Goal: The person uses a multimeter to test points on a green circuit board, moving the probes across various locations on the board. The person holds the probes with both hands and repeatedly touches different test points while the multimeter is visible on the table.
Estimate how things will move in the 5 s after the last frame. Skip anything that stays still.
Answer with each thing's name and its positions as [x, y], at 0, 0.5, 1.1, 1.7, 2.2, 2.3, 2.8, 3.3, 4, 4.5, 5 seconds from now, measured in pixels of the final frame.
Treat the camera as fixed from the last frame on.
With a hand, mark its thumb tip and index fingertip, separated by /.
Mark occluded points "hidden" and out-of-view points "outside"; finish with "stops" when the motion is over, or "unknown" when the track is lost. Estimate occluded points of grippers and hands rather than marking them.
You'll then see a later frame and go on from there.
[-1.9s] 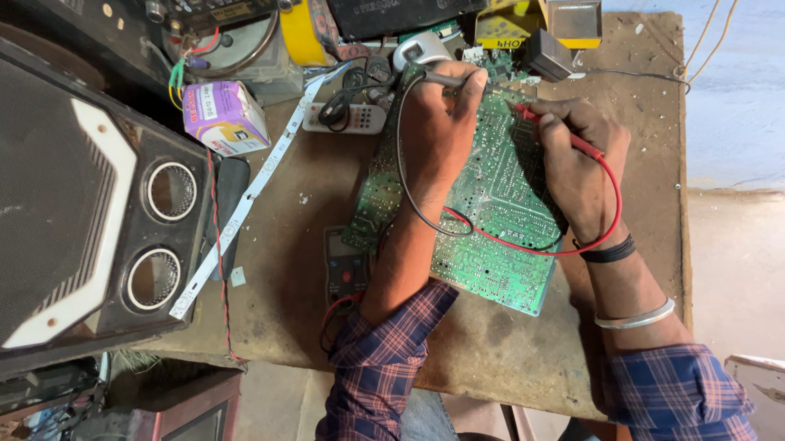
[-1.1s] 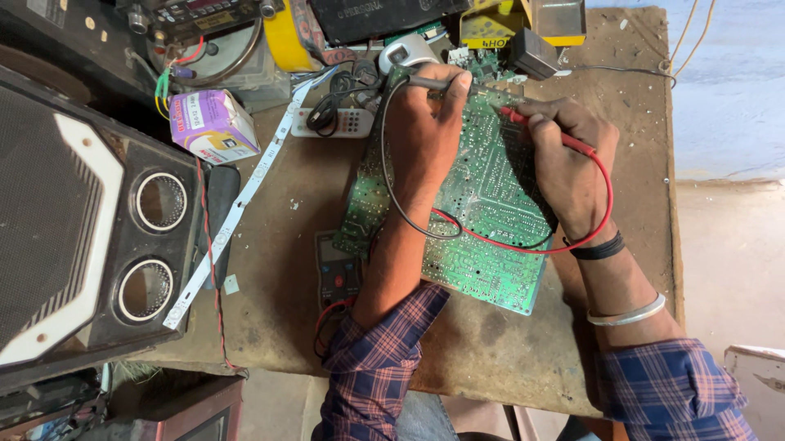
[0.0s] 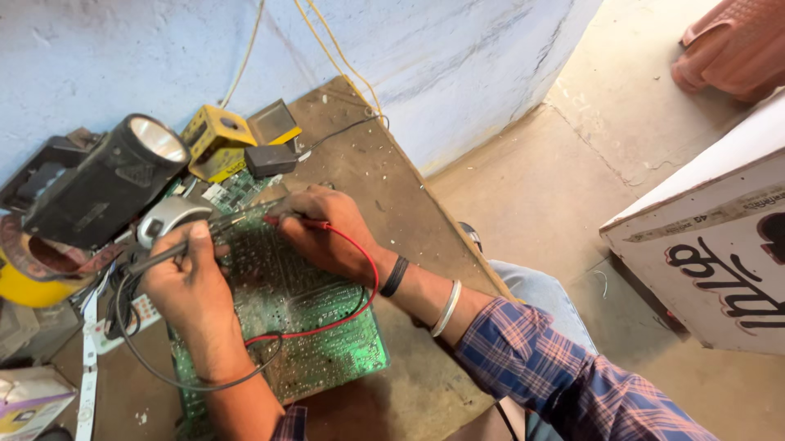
left hand: [201, 228]/[203, 229] [202, 223]/[205, 225] [187, 236]/[194, 237] [195, 236]/[208, 233] [191, 238]/[203, 235] [191, 238]/[203, 235] [194, 238]/[204, 236] stops
right hand: [287, 223]/[278, 218] [283, 224]/[275, 218] [270, 218]/[264, 216] [277, 222]/[271, 224] [264, 224]/[258, 220] [265, 226]/[261, 226] [270, 222]/[262, 219] [278, 220]/[270, 219] [270, 218]/[267, 219] [269, 223]/[266, 221] [268, 224]/[265, 222]

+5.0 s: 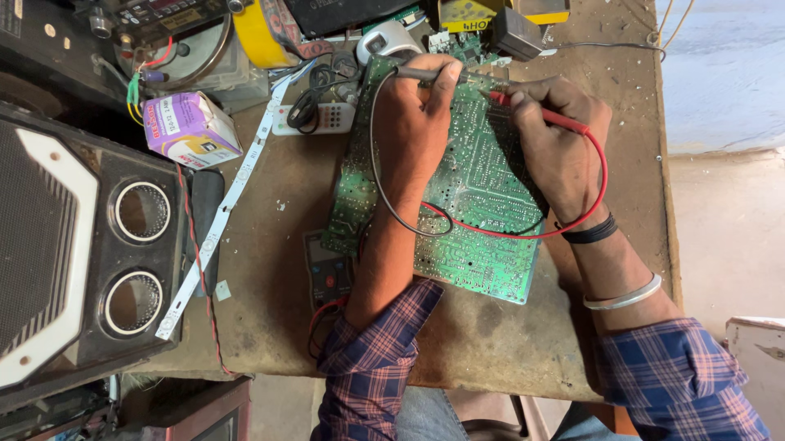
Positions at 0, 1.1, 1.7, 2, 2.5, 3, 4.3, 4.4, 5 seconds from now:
red multimeter probe: [538, 113] [539, 114] [546, 110] [540, 114] [542, 112] [542, 113] [528, 116] [519, 106] [682, 58]
left hand: [457, 61]/[454, 68] [458, 63]/[454, 68] [455, 62]/[453, 66] [455, 64]/[452, 67] [458, 60]/[453, 65] [456, 59]/[451, 66] [446, 58]/[439, 64] [448, 57]/[442, 60] [441, 58]/[436, 61]
right hand: [523, 96]/[516, 92] [521, 96]/[513, 93] [531, 92]/[523, 94] [523, 98]/[514, 96] [526, 97]/[521, 97] [526, 99]/[520, 99] [493, 104]/[495, 94] [496, 105]/[497, 92] [746, 47]/[662, 15]

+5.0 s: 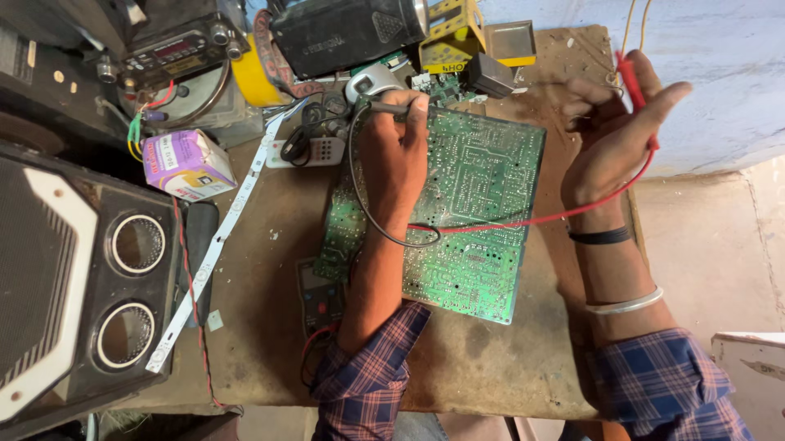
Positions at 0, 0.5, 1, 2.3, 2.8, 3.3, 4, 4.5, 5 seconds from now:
red multimeter probe: [637, 98] [570, 122] [589, 114] [551, 125] [553, 122] [556, 127] [556, 127] [553, 127] [562, 126]
black multimeter probe: [400, 110] [401, 110] [395, 109] [418, 110] stops
left hand: [424, 98]/[420, 100] [429, 98]/[427, 106] [424, 96]/[424, 105] [437, 97]/[438, 115] stops
right hand: [687, 89]/[616, 62] [561, 103]/[537, 96] [551, 93]/[550, 88] [518, 131]/[505, 136] [522, 126]/[511, 132] stops

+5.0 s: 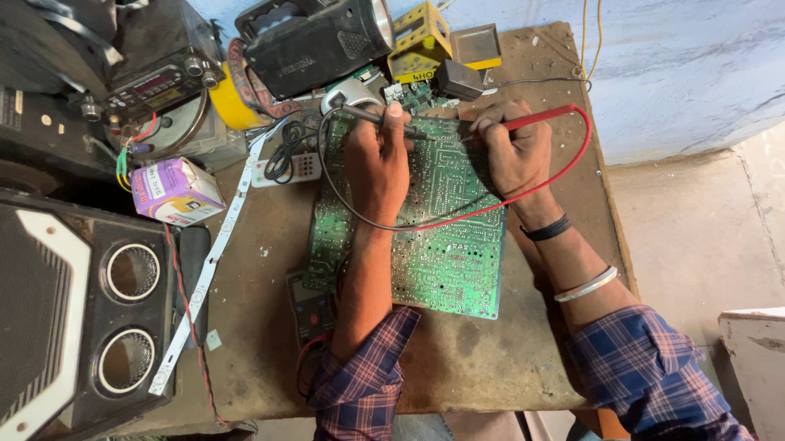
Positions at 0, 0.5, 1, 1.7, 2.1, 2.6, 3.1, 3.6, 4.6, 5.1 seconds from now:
black multimeter probe: [381, 121] [396, 122] [404, 122] [402, 125] [405, 126] [413, 127] [414, 128] [415, 122] [402, 123] [401, 124]
left hand: [397, 107]/[403, 120] [413, 110]/[414, 122] [422, 111]/[421, 122] [434, 122]/[427, 124] [435, 123]/[431, 125] [442, 129]/[439, 128] [444, 127]/[436, 125] [453, 121]/[445, 120] [432, 122]/[427, 118] [434, 121]/[427, 120]

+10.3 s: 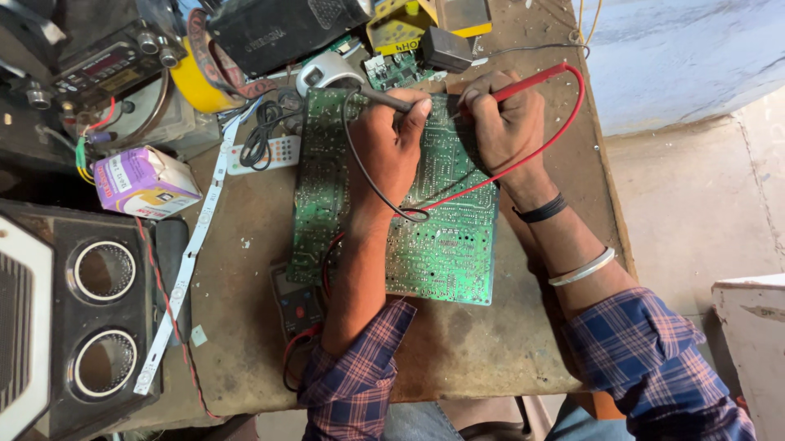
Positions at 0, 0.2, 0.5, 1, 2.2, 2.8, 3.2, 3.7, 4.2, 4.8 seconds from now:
red multimeter probe: [514, 88] [514, 91] [510, 89] [520, 83] [487, 127] [480, 136] [481, 132] [498, 102] [483, 118] [474, 115]
black multimeter probe: [395, 104] [395, 107] [395, 105] [405, 100] [384, 94] [379, 92] [379, 92] [352, 90] [359, 90] [358, 88]
left hand: [429, 100]/[423, 97] [430, 102]/[423, 98] [433, 101]/[427, 101] [447, 100]/[441, 98] [432, 94]/[423, 97] [426, 101]/[415, 103] [427, 105]/[424, 98] [395, 93]/[387, 86] stops
right hand: [480, 96]/[471, 105] [479, 99]/[471, 107] [479, 92]/[469, 92] [488, 93]/[488, 101] [453, 125]/[458, 110] [445, 127]/[445, 123] [440, 125]/[440, 119] [486, 80]/[464, 83] [459, 115]/[446, 109] [445, 104]/[433, 88]

